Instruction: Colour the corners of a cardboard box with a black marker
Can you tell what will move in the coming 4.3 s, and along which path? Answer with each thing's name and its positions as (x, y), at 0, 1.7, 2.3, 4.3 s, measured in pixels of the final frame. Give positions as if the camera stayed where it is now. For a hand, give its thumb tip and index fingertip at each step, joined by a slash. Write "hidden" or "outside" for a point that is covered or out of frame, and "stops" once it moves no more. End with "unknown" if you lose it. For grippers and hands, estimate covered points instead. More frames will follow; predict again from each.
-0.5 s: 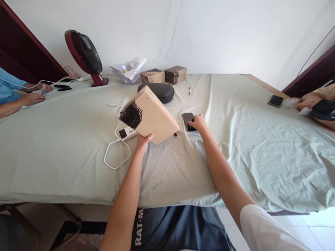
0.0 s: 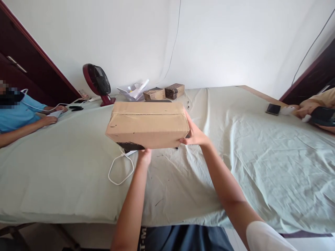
large cardboard box with blackened corners: (148, 125) (154, 120) (154, 127) (164, 116)
left hand: (142, 147)/(146, 130) (149, 142)/(145, 134) (129, 113)/(140, 114) (138, 126)/(149, 110)
right hand: (177, 142)/(177, 105) (172, 145)/(181, 100) (172, 132)/(169, 109) (175, 139)/(176, 109)

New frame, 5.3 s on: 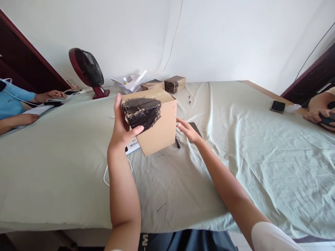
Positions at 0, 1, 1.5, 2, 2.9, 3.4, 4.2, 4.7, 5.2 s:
large cardboard box with blackened corners: (150, 120) (147, 120) (157, 127) (169, 138) (162, 135) (156, 133) (156, 137) stops
black marker: (177, 142) (183, 138) (210, 111) (201, 121) (203, 119) (179, 133) (193, 133) (185, 134) (181, 129)
black marker cap: hidden (174, 135) hidden hidden hidden hidden (123, 117) (142, 123) (141, 118)
left hand: (146, 128)/(120, 92) (143, 134)/(116, 93) (159, 141)/(141, 95) (159, 150)/(159, 117) (152, 145)/(147, 117) (148, 140)/(140, 120) (128, 118)/(129, 115) (146, 124)/(146, 122) (144, 118)/(141, 117)
right hand: (174, 128)/(173, 120) (188, 139)/(180, 137) (203, 109)/(203, 111) (186, 118)/(186, 125) (190, 112)/(188, 112) (178, 134)/(175, 130) (181, 127)/(180, 123) (175, 131)/(172, 130) (170, 123)/(168, 126)

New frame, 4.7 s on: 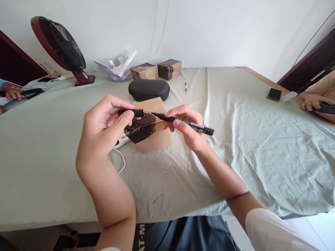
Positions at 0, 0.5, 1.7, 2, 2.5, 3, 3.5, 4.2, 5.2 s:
black marker: (183, 123) (180, 117) (178, 111) (178, 120) (180, 117) (190, 115) (190, 120) (196, 123) (173, 122)
black marker cap: (133, 113) (131, 106) (149, 113) (151, 118) (164, 119) (175, 120) (187, 122) hidden hidden
left hand: (134, 113)/(134, 110) (132, 105)/(129, 105) (143, 110)/(141, 112) (145, 107)/(140, 120) (151, 110)/(144, 127) (160, 112)/(163, 127) (174, 110)/(171, 132) (176, 117)/(183, 135) (140, 130)/(134, 109)
right hand: (170, 121)/(166, 120) (164, 112)/(162, 115) (159, 105)/(159, 110) (151, 110)/(150, 117) (166, 106)/(150, 104) (175, 104)/(155, 107) (225, 76)/(219, 112) (227, 74)/(226, 108) (175, 120)/(173, 119)

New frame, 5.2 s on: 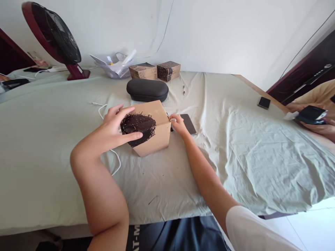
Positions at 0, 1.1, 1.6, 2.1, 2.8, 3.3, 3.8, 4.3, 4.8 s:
smartphone: (188, 124) (190, 96) (140, 125) (154, 116) (185, 121) (187, 130) stops
large cardboard box with blackened corners: (147, 128) (152, 121) (150, 125) (148, 129) (138, 116) (137, 102) (150, 92) (143, 91) (140, 92)
left hand: (140, 130)/(134, 108) (145, 122)/(129, 96) unknown
right hand: (173, 121)/(171, 121) (204, 85)/(181, 84) (146, 117)/(126, 117) (163, 101)/(137, 108) (185, 119)/(187, 122) (167, 124)/(166, 106) (172, 114)/(192, 76) (174, 117)/(193, 71) (180, 123)/(193, 75)

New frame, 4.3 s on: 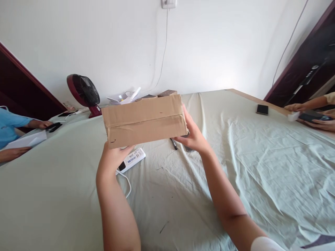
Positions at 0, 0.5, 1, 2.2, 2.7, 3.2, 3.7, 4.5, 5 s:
large cardboard box with blackened corners: (145, 121) (143, 123) (147, 124) (160, 131) (155, 127) (157, 116) (143, 133) (154, 145) (151, 145)
left hand: (137, 141)/(133, 138) (136, 141)/(131, 133) (121, 138)/(117, 119) (146, 155)/(133, 125) (118, 140)/(112, 116) (136, 141)/(125, 130) (136, 142)/(134, 142) (137, 155)/(138, 153) (146, 148)/(142, 139)
right hand: (171, 137)/(179, 103) (174, 142)/(179, 105) (181, 129)/(178, 104) (171, 152)/(178, 105) (177, 149)/(190, 100) (186, 120)/(188, 101) (174, 131)/(172, 119) (168, 157)/(159, 134) (164, 150)/(158, 133)

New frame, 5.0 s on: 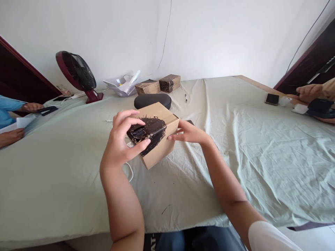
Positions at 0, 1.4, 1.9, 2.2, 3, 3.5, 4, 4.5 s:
large cardboard box with blackened corners: (154, 134) (157, 143) stops
black marker: hidden (178, 119) (181, 126) (177, 124) (181, 123) (185, 123) (178, 148) (180, 143)
black marker cap: hidden (176, 113) (180, 116) (174, 122) (175, 132) (175, 141) hidden hidden
left hand: (148, 137)/(145, 127) (149, 142)/(144, 143) (150, 141)/(145, 141) (151, 141)/(146, 138) (151, 142)/(148, 136) (158, 132)/(155, 131) (151, 122)/(157, 120) (152, 124)/(160, 123)
right hand: (168, 139)/(161, 121) (177, 117)/(177, 123) (177, 116)/(175, 120) (174, 125)/(176, 129) (172, 130)/(171, 127) (186, 116)/(182, 115) (166, 142)/(166, 138) (162, 137)/(164, 140)

